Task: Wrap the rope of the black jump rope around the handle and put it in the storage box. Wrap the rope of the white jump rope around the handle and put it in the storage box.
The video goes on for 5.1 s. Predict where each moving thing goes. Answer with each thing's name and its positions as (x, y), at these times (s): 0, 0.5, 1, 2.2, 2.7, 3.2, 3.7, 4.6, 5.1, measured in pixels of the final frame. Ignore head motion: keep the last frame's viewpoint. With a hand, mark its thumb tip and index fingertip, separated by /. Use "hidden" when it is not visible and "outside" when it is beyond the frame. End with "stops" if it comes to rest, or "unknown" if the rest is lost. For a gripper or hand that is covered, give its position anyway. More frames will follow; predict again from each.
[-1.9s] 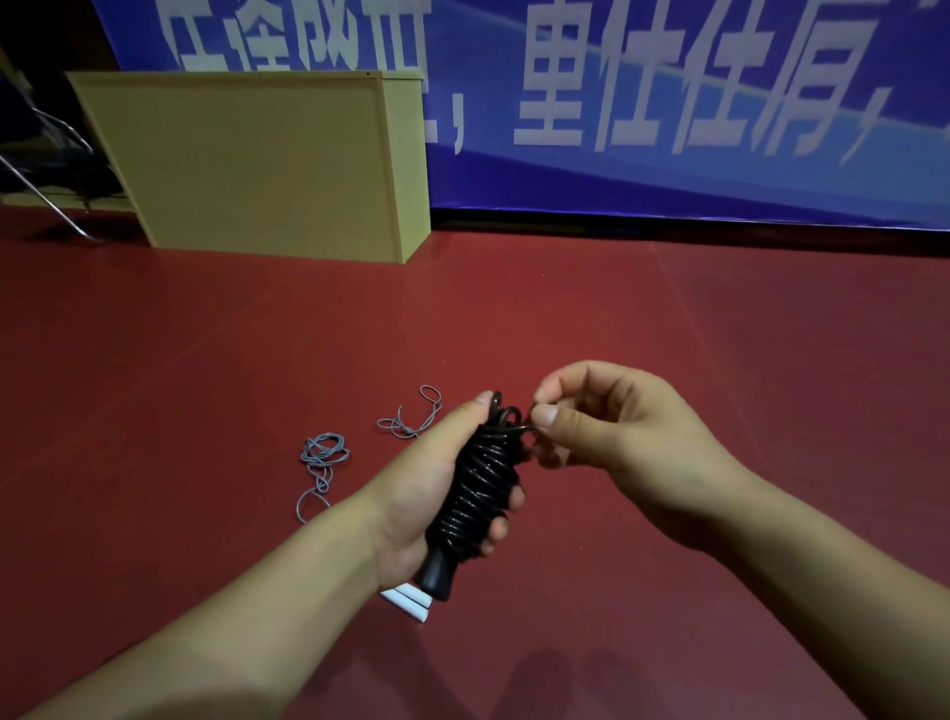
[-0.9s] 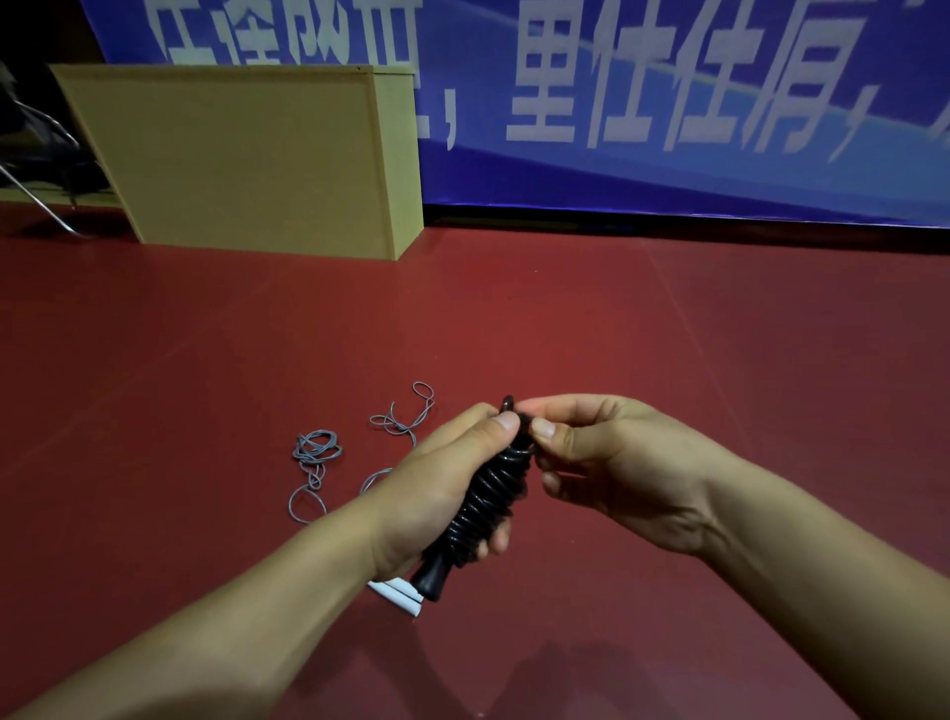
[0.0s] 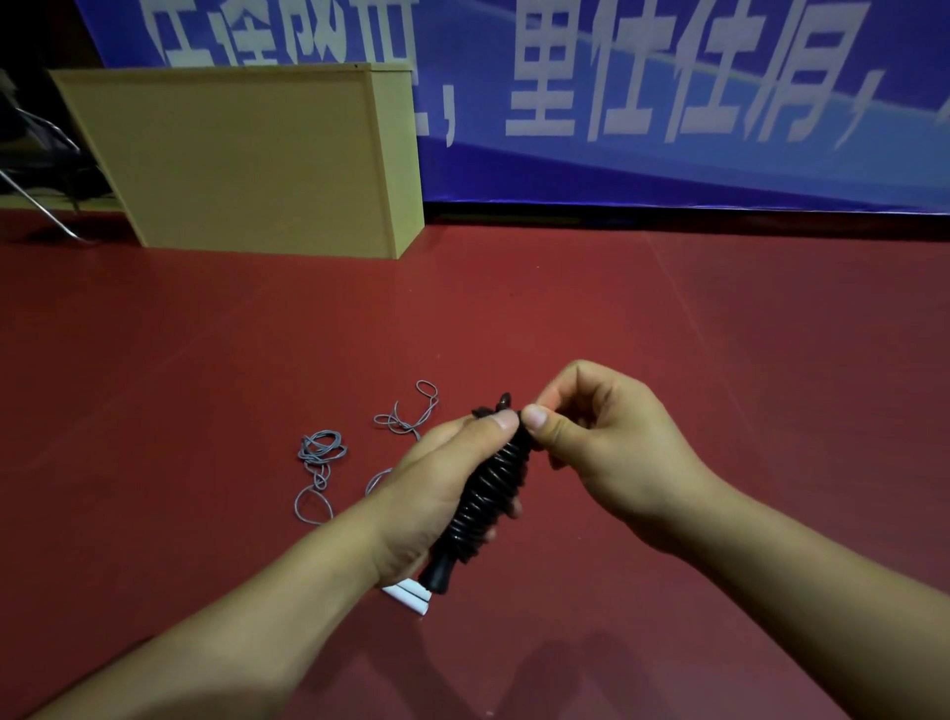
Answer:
black jump rope: (484, 494) (495, 470) (506, 460) (136, 671) outside hidden hidden hidden hidden
white-handled jump rope with gray cord: (405, 594) (405, 594) (405, 594) (405, 594) (405, 594) (405, 594) (405, 594) (391, 594) (440, 517)
left hand: (521, 424)/(530, 454) (527, 417)/(514, 427) (556, 477)/(513, 463) (136, 572)/(182, 593) outside outside (308, 564)/(310, 594) (389, 586)/(399, 596) (457, 511)/(460, 511)
right hand: (519, 413)/(541, 421) (538, 389)/(518, 386) (534, 454)/(534, 460) (174, 566)/(129, 558) outside (190, 695)/(177, 710) (345, 564)/(346, 574) (404, 599)/(392, 605) (474, 437)/(462, 439)

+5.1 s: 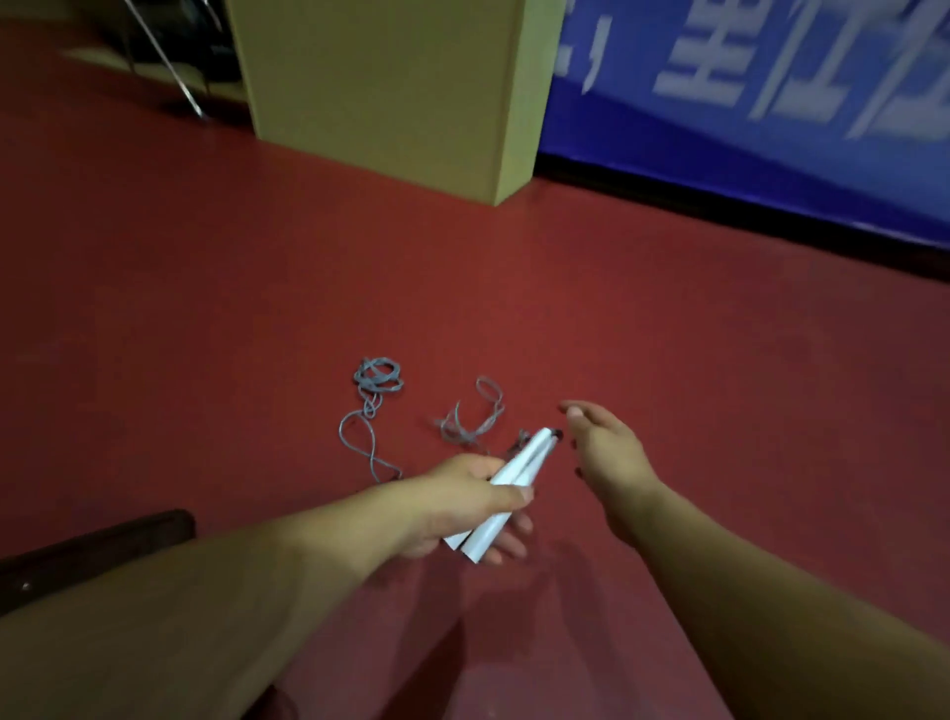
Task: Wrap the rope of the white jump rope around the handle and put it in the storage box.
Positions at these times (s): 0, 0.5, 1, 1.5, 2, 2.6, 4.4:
white-handled jump rope with gray cord: (505, 493) (713, 424) (704, 322) (557, 322) (404, 300) (409, 319) (613, 432)
left hand: (530, 494)/(532, 494) (720, 471)/(716, 464) (714, 407)/(732, 370) (603, 320)/(633, 340) (432, 299)/(445, 315) (430, 321)/(428, 332) (670, 477)/(653, 504)
right hand: (568, 413)/(551, 412) (791, 364)/(771, 427) (817, 367)/(819, 371) (623, 393)/(586, 434) (626, 426)/(614, 457) (712, 495)/(724, 514) (649, 463)/(691, 500)

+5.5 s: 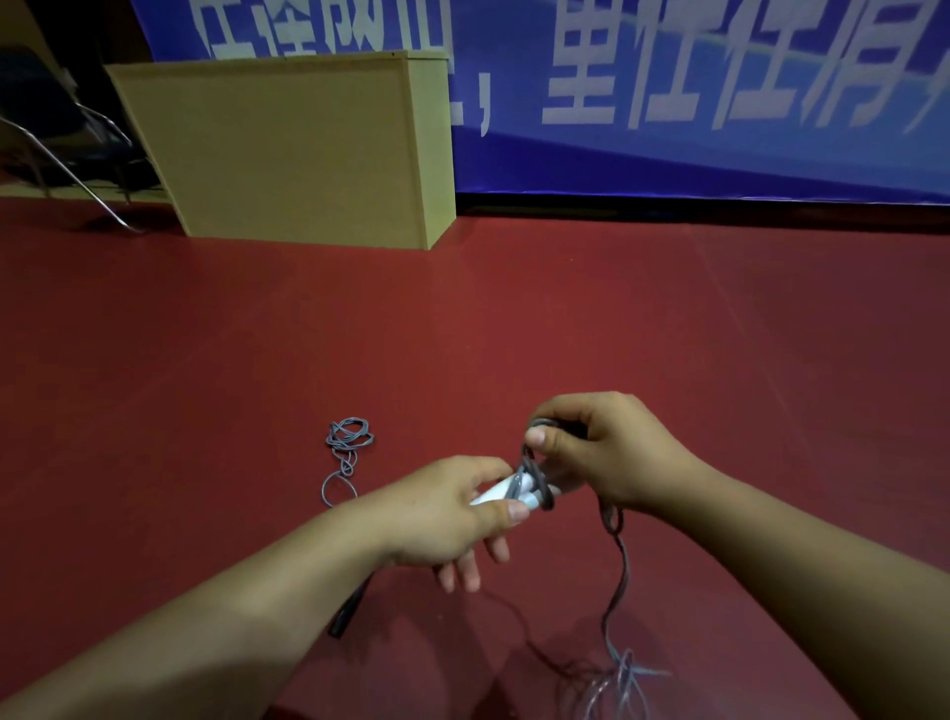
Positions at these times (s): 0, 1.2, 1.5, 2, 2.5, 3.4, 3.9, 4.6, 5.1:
white-handled jump rope with gray cord: (517, 490) (499, 414) (474, 412) (427, 403) (461, 414) (579, 513) (562, 420) (526, 398) (461, 396)
left hand: (529, 504)/(531, 502) (498, 423)/(511, 425) (474, 418)/(486, 422) (426, 406)/(435, 414) (457, 420)/(457, 416) (565, 524)/(574, 532) (542, 421)/(562, 440) (521, 414)/(529, 436) (453, 408)/(451, 444)
right hand: (525, 434)/(530, 445) (529, 435)/(528, 438) (521, 441)/(516, 440) (530, 435)/(526, 449) (503, 433)/(507, 465) (558, 423)/(569, 430) (570, 429)/(564, 451) (536, 419)/(526, 454) (497, 466)/(503, 470)

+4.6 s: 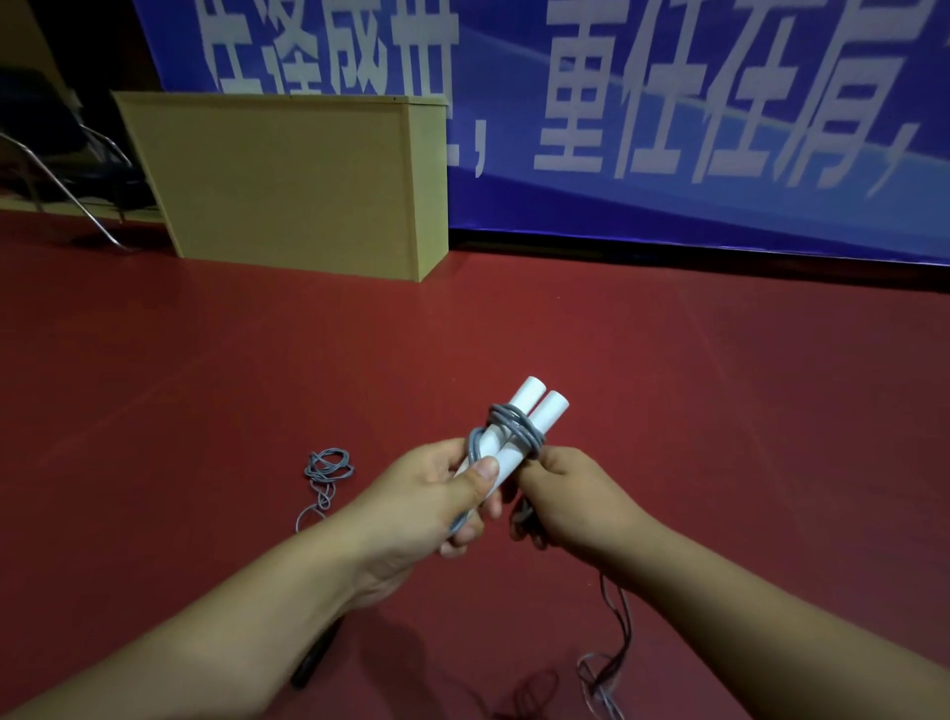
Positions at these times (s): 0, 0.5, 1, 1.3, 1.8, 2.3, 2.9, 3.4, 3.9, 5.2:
white-handled jump rope with gray cord: (505, 441) (440, 436) (434, 434) (436, 435) (446, 461) (520, 534) (546, 530) (550, 497) (457, 417) (497, 532)
left hand: (498, 458)/(505, 480) (433, 448)/(429, 484) (427, 449)/(412, 470) (429, 449)/(424, 452) (439, 476)/(438, 476) (508, 549)/(497, 548) (499, 522)/(493, 557) (520, 547)/(545, 522) (450, 447)/(449, 447) (476, 546)/(467, 549)
right hand: (515, 462)/(502, 498) (474, 510)/(480, 514) (500, 489)/(500, 523) (515, 484)/(513, 522) (481, 505)/(515, 518) (516, 448)/(536, 481) (535, 455)/(558, 460) (525, 481)/(519, 499) (484, 490)/(489, 512) (520, 452)/(538, 485)

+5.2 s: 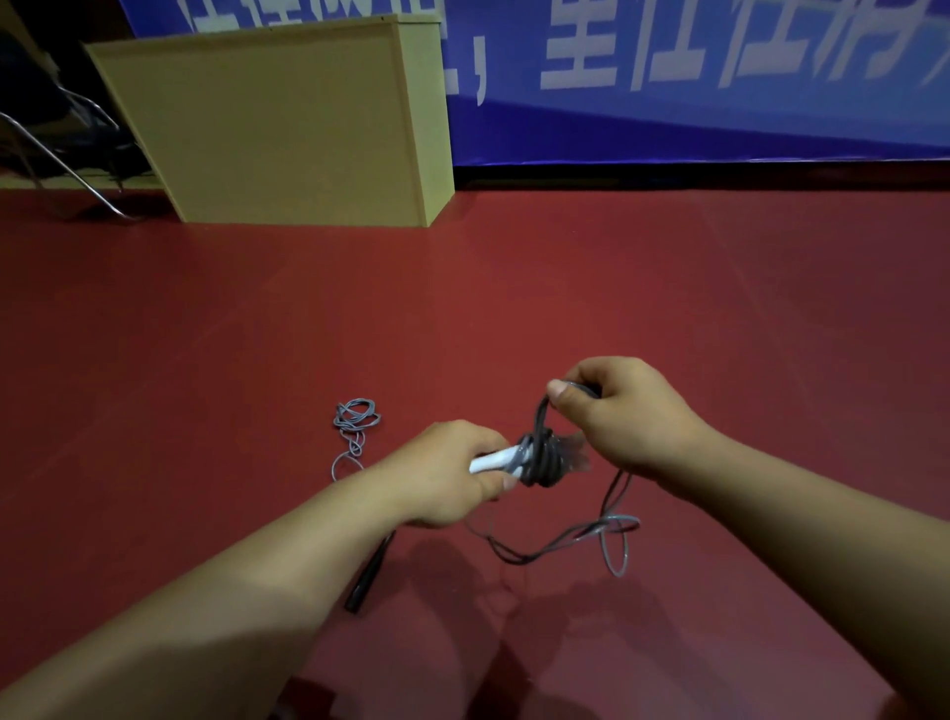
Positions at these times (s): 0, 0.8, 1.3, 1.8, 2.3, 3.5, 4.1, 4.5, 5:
white-handled jump rope with gray cord: (531, 460) (573, 390) (466, 340) (463, 357) (475, 374) (572, 397) (481, 356) (450, 364) (503, 451)
left hand: (511, 475)/(502, 478) (553, 436)/(564, 436) (456, 374)/(471, 386) (448, 380)/(454, 393) (448, 397)/(456, 396) (541, 436)/(543, 457) (459, 379)/(469, 383) (435, 382)/(439, 399) (480, 460)/(463, 472)
right hand: (551, 379)/(571, 411) (587, 416)/(562, 401) (533, 399)/(530, 431) (537, 385)/(540, 406) (506, 406)/(505, 431) (552, 427)/(540, 425) (498, 459)/(496, 457) (513, 460)/(507, 443) (518, 426)/(523, 442)

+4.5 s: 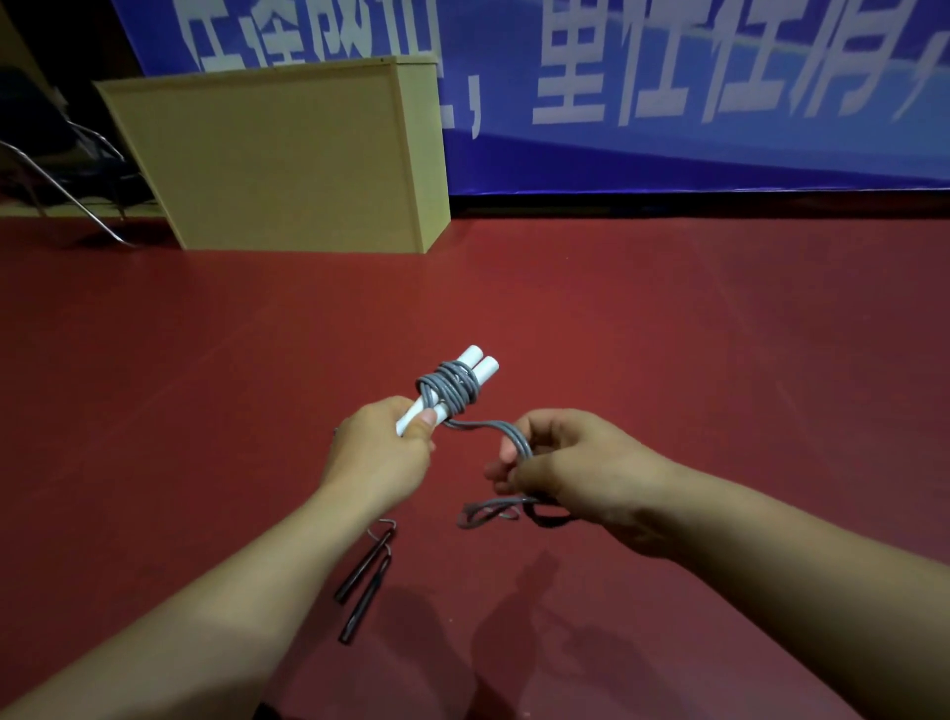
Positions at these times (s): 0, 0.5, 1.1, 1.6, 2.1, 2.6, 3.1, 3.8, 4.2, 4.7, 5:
white-handled jump rope with gray cord: (447, 390) (499, 476) (539, 541) (538, 549) (545, 443) (489, 395) (483, 409) (490, 448) (531, 503) (584, 540) (590, 442)
left hand: (432, 408)/(436, 424) (477, 484)/(460, 497) (499, 540)/(501, 548) (495, 551)/(500, 565) (507, 470)/(518, 483) (464, 408)/(473, 442) (452, 412)/(451, 451) (461, 454)/(450, 469) (500, 500)/(482, 506) (538, 538)/(534, 550) (544, 469)/(553, 482)
right hand: (509, 484)/(503, 467) (513, 450)/(519, 467) (540, 476)/(566, 457) (566, 472)/(563, 469) (546, 449)/(559, 466) (527, 478)/(509, 471) (510, 488)/(539, 504) (549, 439)/(536, 449) (545, 422)/(543, 427) (540, 441)/(565, 425) (556, 420)/(584, 422)

